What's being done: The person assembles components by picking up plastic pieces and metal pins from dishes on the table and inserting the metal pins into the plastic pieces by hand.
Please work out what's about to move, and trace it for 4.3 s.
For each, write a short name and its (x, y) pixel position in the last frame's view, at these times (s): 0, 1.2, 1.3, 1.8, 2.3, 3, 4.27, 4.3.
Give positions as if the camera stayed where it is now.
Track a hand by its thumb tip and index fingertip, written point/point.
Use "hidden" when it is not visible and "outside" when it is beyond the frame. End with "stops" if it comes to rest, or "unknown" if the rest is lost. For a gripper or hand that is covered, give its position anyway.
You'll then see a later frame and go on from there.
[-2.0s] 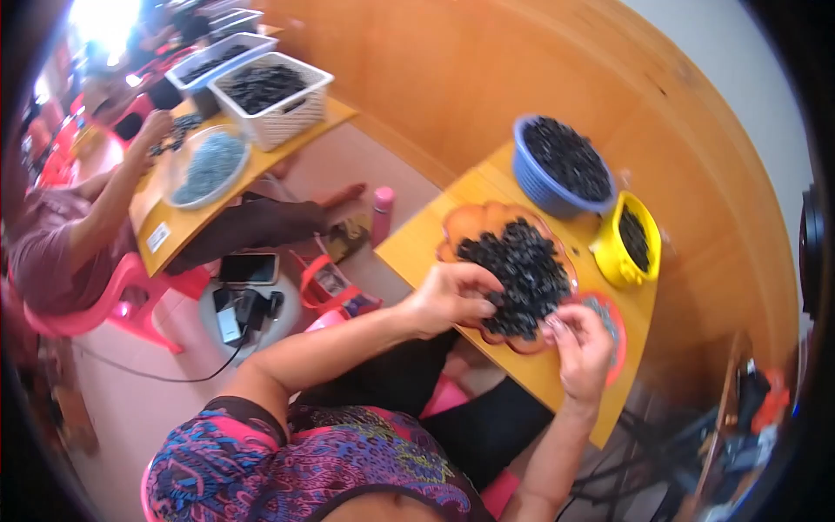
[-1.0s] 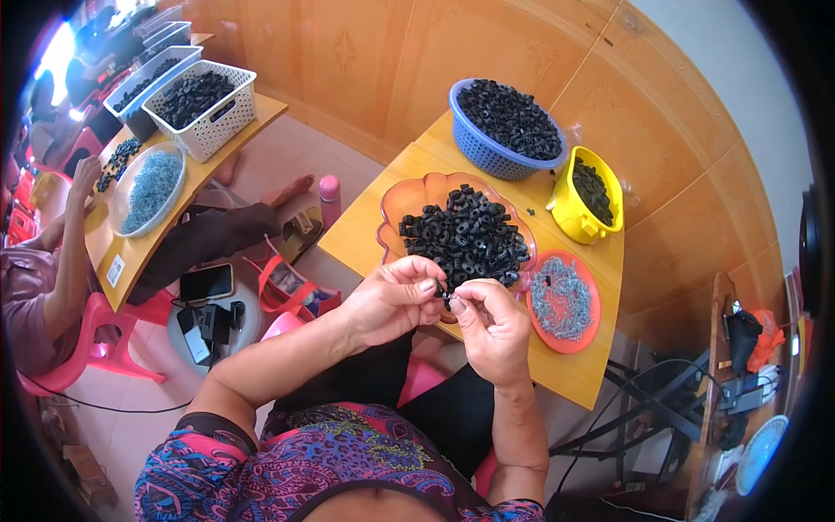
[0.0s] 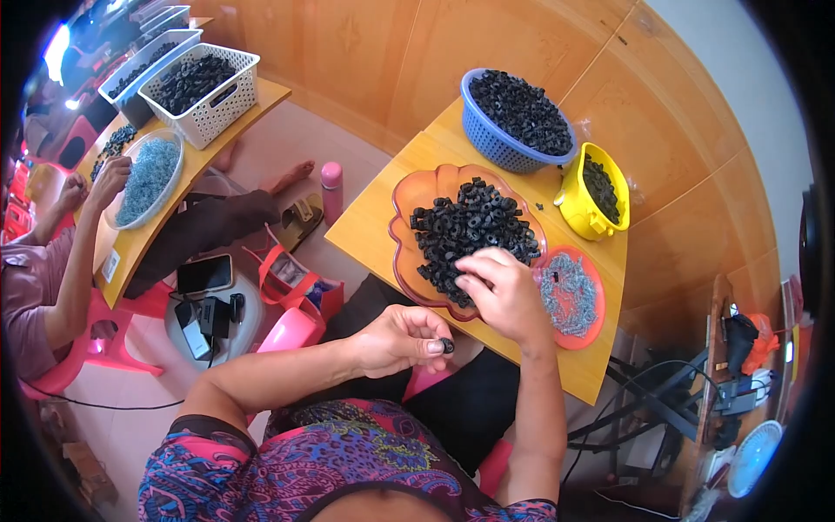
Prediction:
small black plastic piece: (447, 346) (439, 331) (439, 331) (441, 332) (441, 341) (436, 353) (443, 353) (443, 352)
small black plastic piece: hidden (485, 288) (481, 312) (476, 330) (450, 343) (441, 356) stops
left hand: (440, 344)/(447, 341) (430, 329)/(438, 326) unknown
right hand: (465, 281)/(466, 267) (493, 293)/(487, 282) (488, 317)/(482, 304) (481, 330)/(473, 322) (459, 346)/(458, 340) (458, 362)/(459, 362) (448, 362)/(447, 361) (449, 361)/(447, 361)

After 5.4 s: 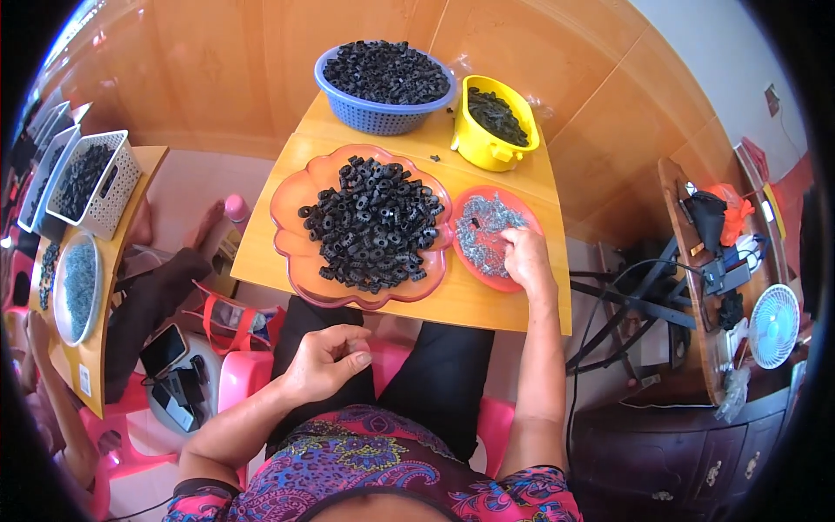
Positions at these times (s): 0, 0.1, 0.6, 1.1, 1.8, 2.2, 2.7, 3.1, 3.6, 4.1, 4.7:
small black plastic piece: hidden hidden hidden hidden hidden hidden (389, 349) (383, 332) (384, 336) (354, 308) (379, 328)
small metal pin: hidden hidden hidden hidden hidden hidden hidden hidden (423, 306) (380, 320) (386, 332)
left hand: (368, 359)/(369, 336) (366, 359)/(367, 336) (332, 297)/(332, 279) (328, 239)/(342, 228) (324, 232)/(334, 224) (361, 312)/(368, 302) (386, 347)/(391, 342) (373, 323)/(384, 323) (375, 333)/(393, 326) (341, 307)/(352, 297) (376, 329)/(379, 320)
right hand: (510, 247)/(504, 238) (503, 245)/(498, 237) (514, 239)/(513, 235) (513, 243)/(499, 232) (506, 247)/(500, 239) (502, 239)/(493, 236) (512, 235)/(511, 233) (513, 230)/(511, 228) (428, 308)/(428, 298) (402, 329)/(390, 322) (400, 333)/(390, 325)

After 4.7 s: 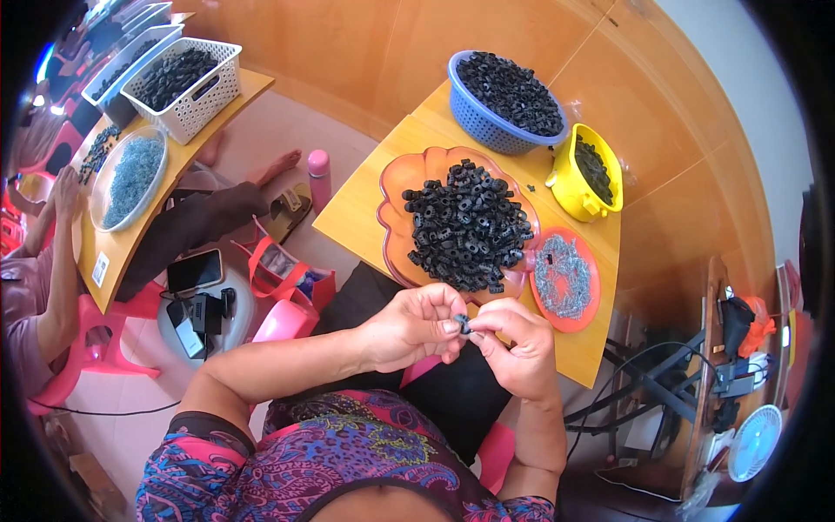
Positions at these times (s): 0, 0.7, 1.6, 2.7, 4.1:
small black plastic piece: (462, 324) (459, 345) (454, 314) (454, 318) hidden
small black plastic piece: hidden hidden (437, 241) (461, 322) hidden
left hand: (459, 323)/(463, 317) (450, 344)/(468, 341) (448, 314)/(459, 309) (453, 324)/(460, 319) (457, 325)/(467, 300)
right hand: (478, 334)/(477, 324) (431, 241)/(427, 240) (446, 245)/(443, 241) (468, 330)/(470, 324) (625, 181)/(618, 184)

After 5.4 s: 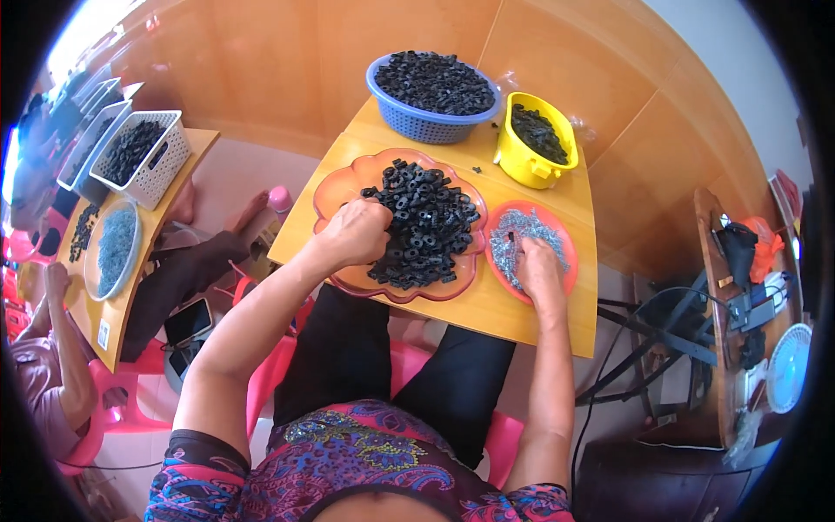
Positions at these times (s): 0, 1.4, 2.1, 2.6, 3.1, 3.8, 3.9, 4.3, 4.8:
small black plastic piece: hidden (381, 285) (405, 327) (414, 338) (414, 334) (400, 313) stops
small metal pin: hidden (477, 259) (409, 329) hidden hidden hidden hidden hidden hidden
left hand: (384, 238)/(382, 231) (378, 293)/(385, 275) (402, 334)/(410, 322) (407, 348)/(414, 337) (409, 348)/(416, 337) (401, 316)/(405, 314) (399, 314)/(403, 310) stops
right hand: (531, 257)/(525, 251) (486, 265)/(478, 254) (423, 328)/(418, 321) (422, 260)/(422, 250) (399, 226)/(397, 222) (422, 311)/(421, 300) (422, 312)/(421, 301) (417, 311)/(415, 303) (411, 313)/(411, 306)

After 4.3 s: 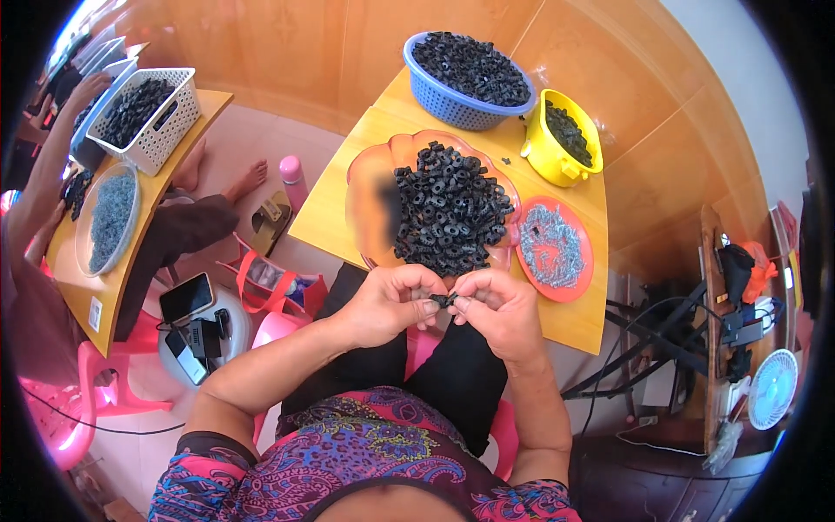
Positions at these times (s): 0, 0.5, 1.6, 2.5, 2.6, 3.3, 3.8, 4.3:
left hand: (439, 306)/(445, 298) (433, 303)/(443, 300) (437, 309)/(448, 283) (424, 293)/(431, 279) (409, 266)/(412, 255) (426, 217)/(428, 211) (421, 250)/(425, 242) (421, 262)/(426, 252)
right hand: (459, 303)/(458, 295) (451, 305)/(452, 298) (464, 289)/(462, 285) (550, 243)/(543, 232) (551, 244)/(547, 234) (544, 254)/(542, 245) (564, 241)/(563, 244) (556, 254)/(555, 243)

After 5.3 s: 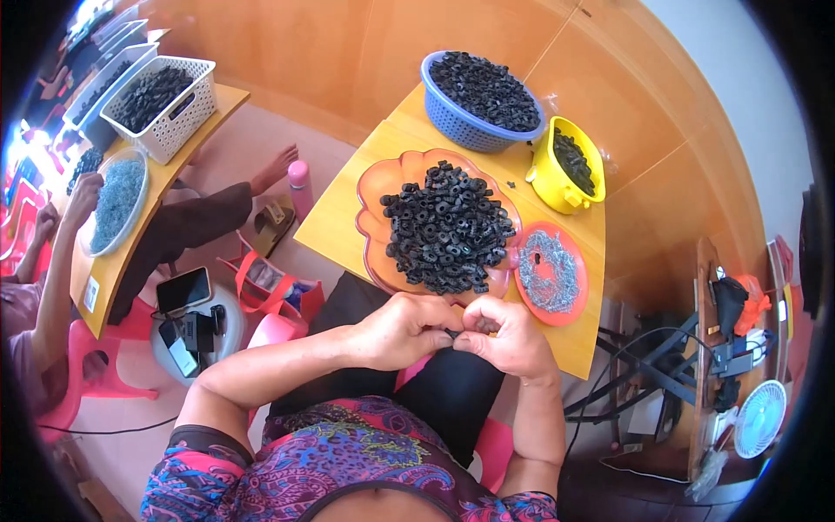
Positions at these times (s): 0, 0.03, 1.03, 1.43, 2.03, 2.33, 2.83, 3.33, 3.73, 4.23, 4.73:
small black plastic piece: (453, 335) (454, 338) (455, 331) (444, 303) (446, 308) (443, 316) (448, 320) (454, 329) (450, 329) hidden hidden
small black plastic piece: hidden hidden hidden (454, 246) (456, 310) (450, 316) (452, 322) (457, 330) (453, 329) hidden hidden
left hand: (449, 341)/(463, 330) (450, 342)/(464, 332) (449, 341)/(456, 333) (445, 310)/(449, 308) (443, 311)/(454, 303) (434, 322)/(452, 309) (435, 321)/(451, 310) (448, 336)/(460, 321) (447, 332)/(460, 324) (437, 319)/(452, 277) (455, 476)/(485, 464)
right hand: (459, 338)/(468, 329) (462, 340)/(471, 329) (420, 227)/(422, 222) (453, 248)/(458, 246) (461, 312)/(464, 310) (454, 323)/(454, 319) (458, 320)/(449, 315) (461, 329)/(453, 326) (452, 336)/(444, 336) (492, 286)/(488, 285) (573, 213)/(569, 219)

